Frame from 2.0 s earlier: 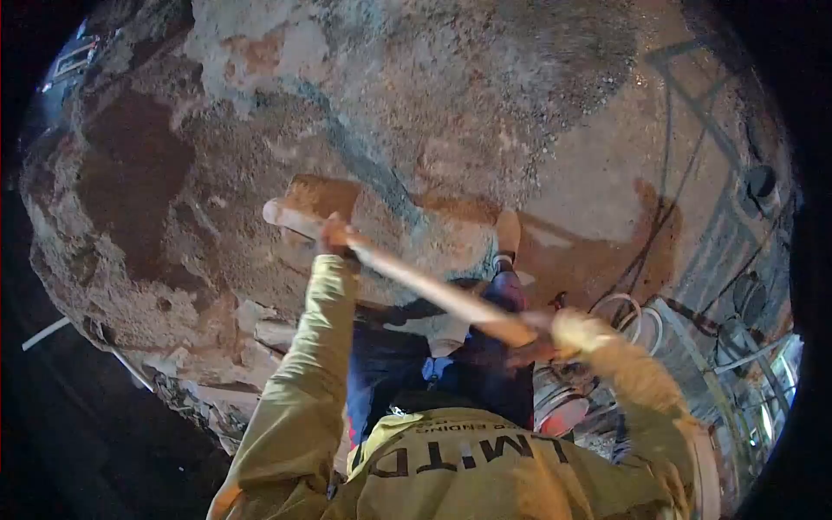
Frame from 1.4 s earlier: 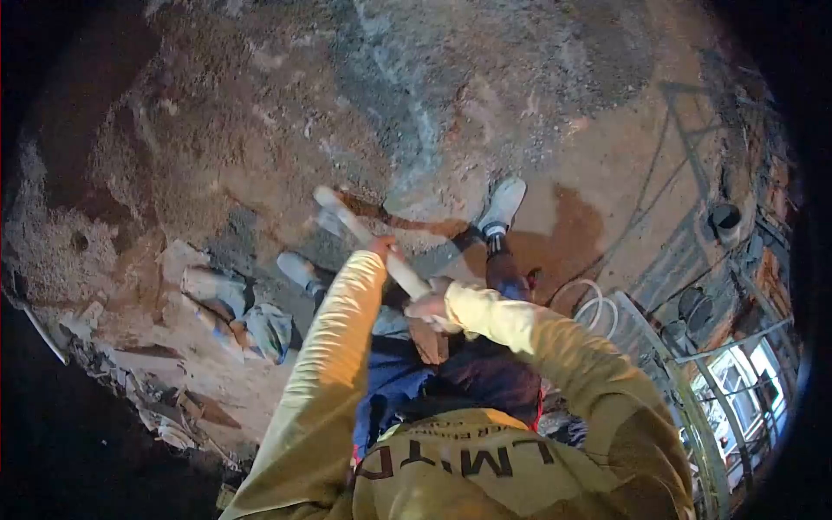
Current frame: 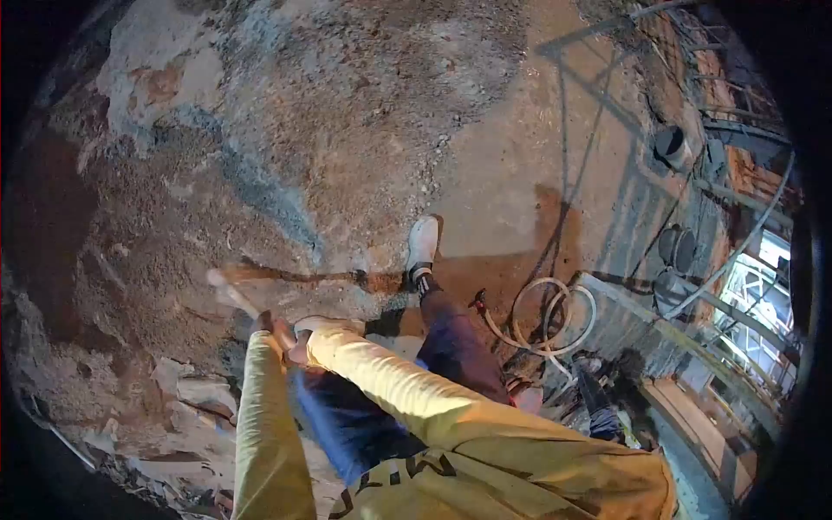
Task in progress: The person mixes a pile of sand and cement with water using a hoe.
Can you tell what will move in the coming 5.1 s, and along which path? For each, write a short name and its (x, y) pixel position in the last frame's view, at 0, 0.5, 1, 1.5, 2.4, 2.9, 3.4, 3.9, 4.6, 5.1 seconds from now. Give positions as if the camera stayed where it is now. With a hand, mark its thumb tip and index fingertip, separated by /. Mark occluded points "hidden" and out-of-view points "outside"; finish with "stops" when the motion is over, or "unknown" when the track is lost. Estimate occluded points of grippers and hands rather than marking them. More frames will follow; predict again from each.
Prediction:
wooden-handled hoe: (247, 307) (311, 299) (459, 170) (332, 264) (397, 204) (348, 197) (216, 252) (333, 201) (338, 156) (251, 263)
left hand: (259, 302)/(259, 303) (341, 292)/(349, 292) (413, 171)/(424, 169) (324, 248)/(331, 249) (388, 188)/(391, 191) (380, 170)/(387, 172) (264, 258)/(264, 253) (362, 192)/(367, 196) (369, 132)/(377, 138) (306, 275)/(304, 268)
right hand: (292, 368)/(299, 356) (350, 357)/(368, 352) (598, 157)/(583, 138) (496, 293)/(476, 265) (505, 208)/(501, 191) (568, 243)/(557, 219) (246, 287)/(259, 290) (400, 221)/(415, 218) (568, 217)/(558, 198) (305, 302)/(316, 302)

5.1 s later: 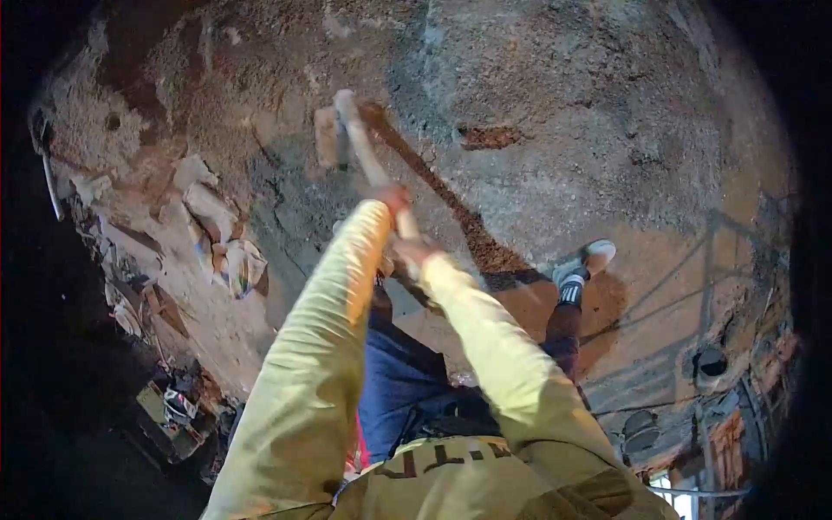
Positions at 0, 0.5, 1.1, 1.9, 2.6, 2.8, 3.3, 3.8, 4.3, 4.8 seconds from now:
wooden-handled hoe: (368, 159) (534, 242) (482, 214) (399, 239) (635, 249) (604, 237) (432, 117) (640, 178) (329, 151) (241, 156)
left hand: (404, 209)/(406, 200) (560, 242)/(560, 248) (529, 235)/(528, 240) (434, 262)/(434, 266) (647, 247)/(647, 254) (626, 243)/(628, 253) (441, 109)/(443, 118) (669, 205)/(665, 214) (383, 153)/(389, 158) (283, 146)/(289, 151)
right hand: (397, 249)/(403, 253) (599, 332)/(601, 319) (598, 391)/(604, 368) (442, 312)/(447, 311) (678, 408)/(692, 382) (664, 404)/(673, 379) (536, 269)/(548, 253) (682, 357)/(696, 337) (486, 271)/(499, 249) (261, 200)/(276, 173)

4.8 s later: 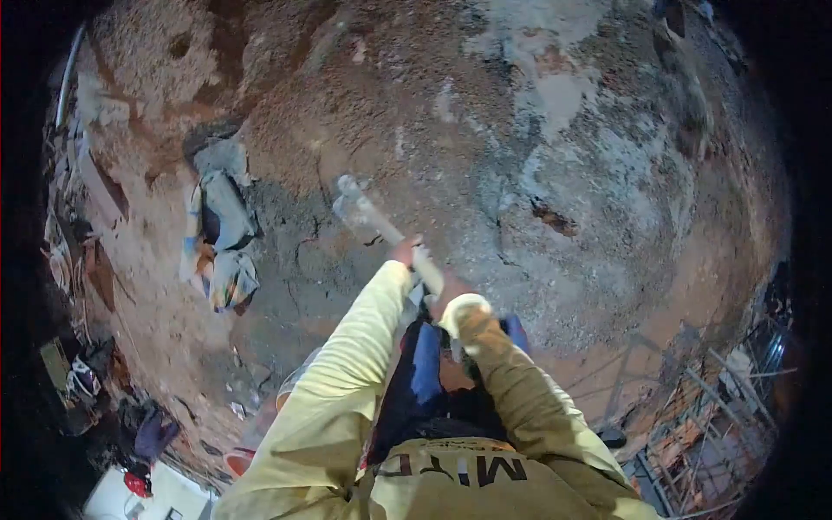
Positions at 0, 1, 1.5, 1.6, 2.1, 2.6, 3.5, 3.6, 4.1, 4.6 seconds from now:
wooden-handled hoe: (383, 227) (416, 32) (484, 2) (464, 22) outside (493, 32) (529, 53) (537, 70) (519, 132) (667, 210)
left hand: (417, 236)/(421, 244) (455, 79)/(458, 85) (490, 29)/(485, 32) (467, 56)/(466, 61) outside/(484, 0) (492, 69)/(492, 70) (530, 78)/(527, 81) (534, 100)/(530, 103) (513, 139)/(508, 144) (667, 199)/(666, 205)
right hand: (433, 302)/(444, 280) (508, 152)/(517, 151) (473, 67)/(485, 74) (456, 88)/(470, 94) (462, 58)/(475, 61) (490, 111)/(500, 115) (499, 123)/(509, 131) (499, 128)/(508, 141) (503, 132)/(512, 145) (643, 334)/(650, 324)

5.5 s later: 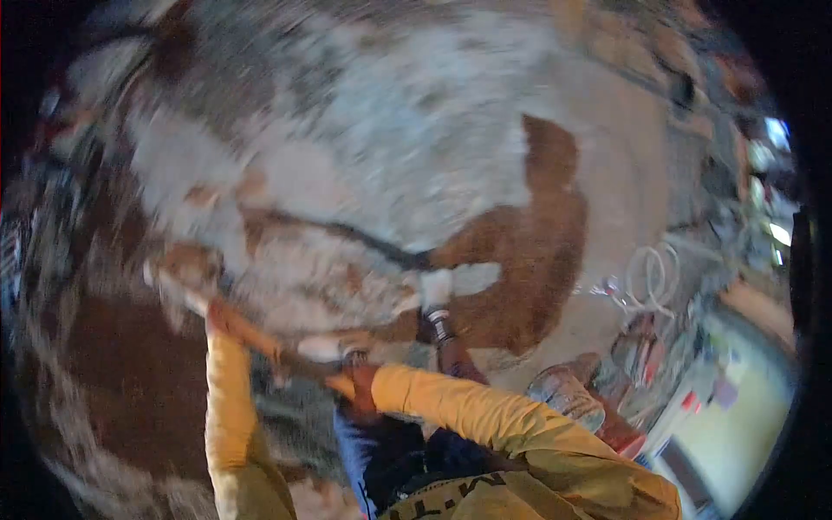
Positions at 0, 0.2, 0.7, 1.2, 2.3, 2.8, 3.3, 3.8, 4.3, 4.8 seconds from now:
wooden-handled hoe: (218, 312) (176, 308) (223, 301) (269, 330) (272, 298) (153, 322) (199, 326) (273, 334) (470, 169) (365, 316)
left hand: (238, 329)/(232, 315) (218, 312)/(211, 309) (257, 301)/(261, 305) (296, 315)/(304, 312) (272, 282)/(278, 281) (180, 310)/(171, 320) (231, 316)/(229, 321) (295, 319)/(301, 314) (428, 145)/(439, 148) (320, 298)/(332, 295)
right hand: (344, 402)/(331, 382) (266, 374)/(269, 359) (285, 373)/(302, 356) (321, 414)/(334, 382) (467, 364)/(462, 348) (209, 383)/(226, 377) (254, 385)/(264, 366) (320, 391)/(325, 360) (666, 253)/(661, 217) (521, 367)/(514, 350)

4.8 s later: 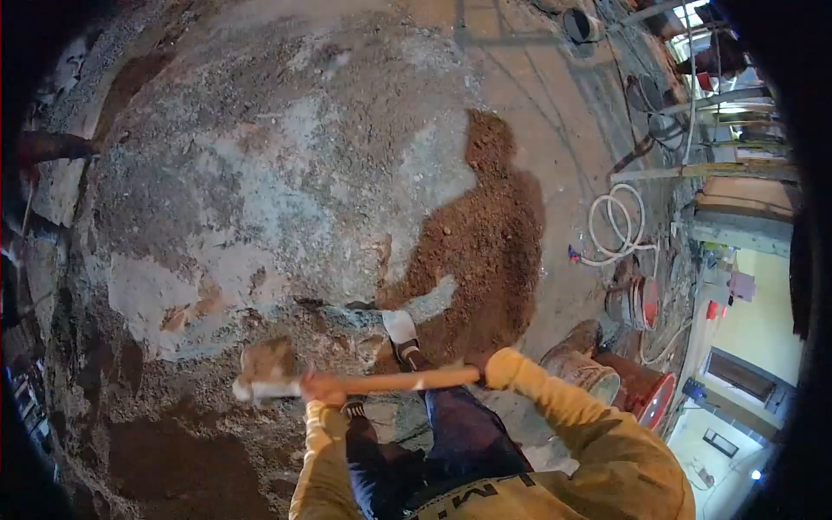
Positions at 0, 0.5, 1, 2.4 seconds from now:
wooden-handled hoe: (325, 385) (182, 455) (230, 405) (335, 309)
left hand: (288, 380)/(298, 374) (191, 440)/(195, 434) (272, 400)/(270, 396) (323, 295)/(334, 288)
right hand: (482, 383)/(472, 369) (256, 468)/(253, 448) (281, 443)/(289, 415) (527, 305)/(525, 289)

